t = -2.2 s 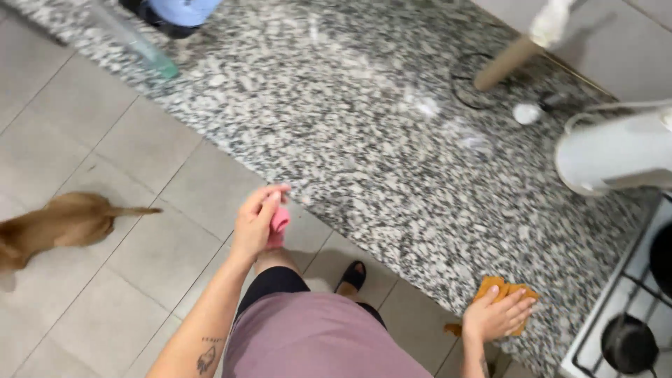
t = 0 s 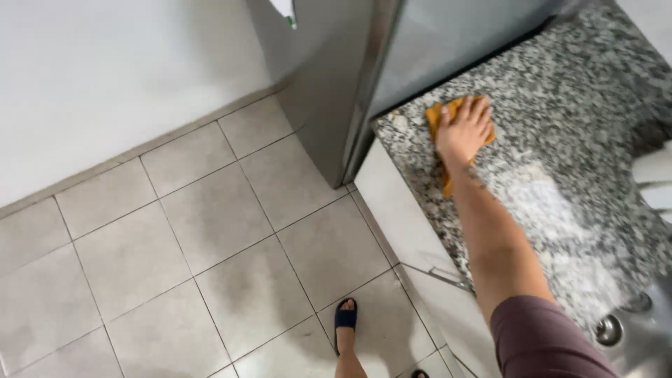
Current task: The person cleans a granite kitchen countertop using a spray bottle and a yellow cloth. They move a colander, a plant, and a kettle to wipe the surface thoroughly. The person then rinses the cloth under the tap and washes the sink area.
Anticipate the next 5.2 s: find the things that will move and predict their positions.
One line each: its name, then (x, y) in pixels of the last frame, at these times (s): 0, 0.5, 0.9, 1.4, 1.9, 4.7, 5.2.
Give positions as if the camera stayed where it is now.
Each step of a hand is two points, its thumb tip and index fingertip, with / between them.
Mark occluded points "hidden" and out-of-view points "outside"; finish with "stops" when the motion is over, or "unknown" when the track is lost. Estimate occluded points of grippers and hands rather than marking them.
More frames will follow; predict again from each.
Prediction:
yellow-orange cloth: (458, 124) (352, 188) (461, 213) outside outside outside outside
right hand: (443, 110)/(470, 98) (351, 181)/(357, 171) (427, 225)/(444, 193) outside outside outside outside

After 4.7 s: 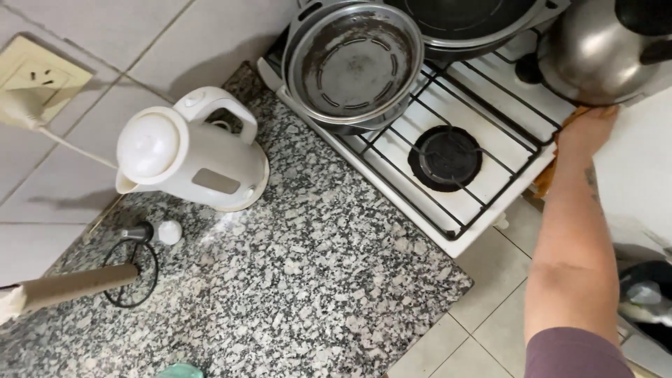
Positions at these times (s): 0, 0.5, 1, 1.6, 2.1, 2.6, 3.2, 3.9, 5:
yellow-orange cloth: (556, 158) (527, 189) (462, 290) outside outside outside outside outside outside
right hand: (614, 109)/(609, 103) (534, 178)/(532, 170) (453, 279)/(460, 272) outside outside outside outside outside outside

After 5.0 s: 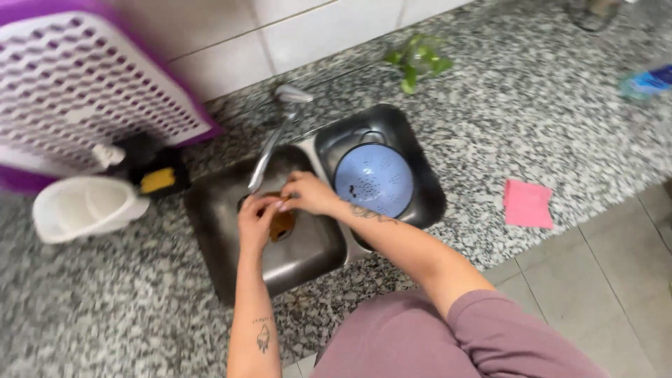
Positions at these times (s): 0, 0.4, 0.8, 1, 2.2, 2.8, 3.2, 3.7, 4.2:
yellow-orange cloth: (278, 217) (270, 211) (267, 215) (273, 206) (269, 212) (274, 217) (275, 219) (276, 191) (274, 193)
left hand: (282, 200)/(277, 198) (255, 211)/(254, 204) (250, 218)/(247, 204) (245, 213)/(245, 202) (205, 227)/(207, 228) (263, 223)/(258, 212) (278, 205)/(269, 196) (250, 217)/(243, 207) (298, 210)/(275, 191)
right hand: (280, 209)/(281, 195) (278, 206)/(274, 195) (272, 194)/(271, 192) (278, 183)/(278, 188) (307, 153)/(304, 158) (273, 192)/(272, 195) (276, 212)/(273, 196) (287, 149)/(289, 156) (272, 189)/(278, 176)

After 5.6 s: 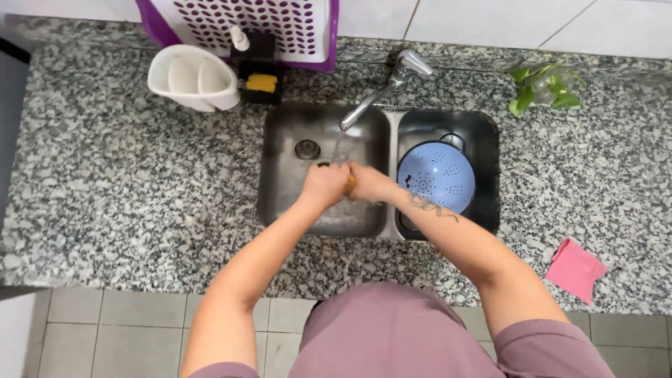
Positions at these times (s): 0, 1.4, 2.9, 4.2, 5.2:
yellow-orange cloth: (350, 183) (404, 87) hidden (353, 174) (303, 195)
left hand: (343, 177)/(342, 174) (297, 141)/(296, 129) (356, 172)/(352, 175) (311, 175)/(304, 168) (279, 150)/(287, 144)
right hand: (341, 197)/(346, 176) (426, 94)/(412, 52) (364, 153)/(360, 144) (446, 99)/(430, 115) (324, 193)/(329, 176)

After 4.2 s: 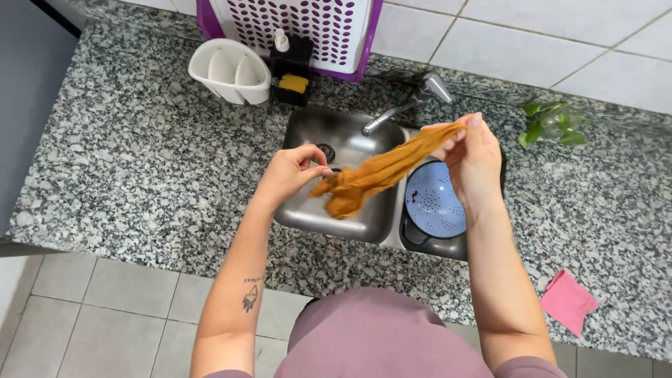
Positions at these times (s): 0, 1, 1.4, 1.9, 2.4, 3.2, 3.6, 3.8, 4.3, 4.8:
yellow-orange cloth: (373, 175) (324, 189) (286, 114) (275, 79) (292, 114) (348, 150) (352, 142) (352, 139) (346, 145) (348, 144)
chrome tap lever: (438, 87) (438, 87) (438, 87) (438, 87) (438, 87) (423, 66) (425, 70) (423, 70) (413, 35) (432, 73)
left hand: (332, 173)/(326, 165) (310, 143)/(317, 140) (240, 58)/(254, 35) (260, 24)/(275, 25) (253, 86)/(263, 86) (342, 120)/(343, 135) (352, 107)/(343, 127) (351, 106)/(343, 126) (339, 123)/(345, 131) (351, 111)/(346, 130)
right hand: (468, 117)/(452, 129) (344, 189)/(350, 175) (290, 98)/(302, 86) (277, 39)/(282, 49) (294, 85)/(298, 90) (403, 60)/(417, 56) (403, 61)/(419, 64) (403, 62)/(419, 67) (399, 25)/(395, 7) (396, 112)/(395, 115)

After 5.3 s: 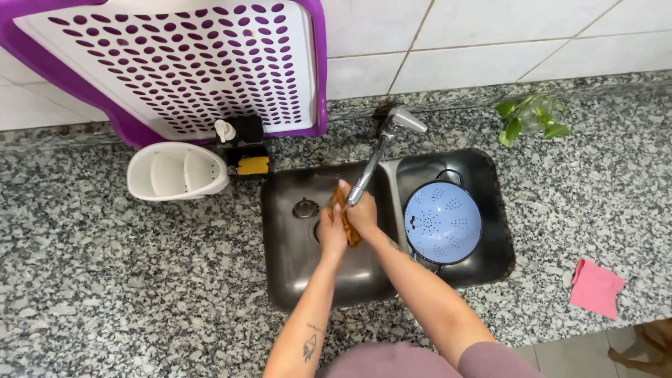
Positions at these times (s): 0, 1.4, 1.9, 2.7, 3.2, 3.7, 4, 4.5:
yellow-orange cloth: (345, 215) (358, 229) (331, 232) (333, 247) (329, 199) (346, 206) (326, 213) (332, 216)
left hand: (334, 200)/(329, 204) (348, 205)/(353, 213) (310, 204)/(322, 207) (325, 191)/(326, 203) (318, 204)/(321, 199) (332, 203)/(333, 208) (311, 190)/(321, 193) (321, 199)/(330, 202)
right hand: (337, 185)/(343, 205) (343, 195)/(344, 204) (318, 211)/(327, 205) (333, 209)/(337, 224) (321, 199)/(327, 190) (352, 169)/(347, 182) (323, 194)/(330, 197) (333, 199)/(333, 210)

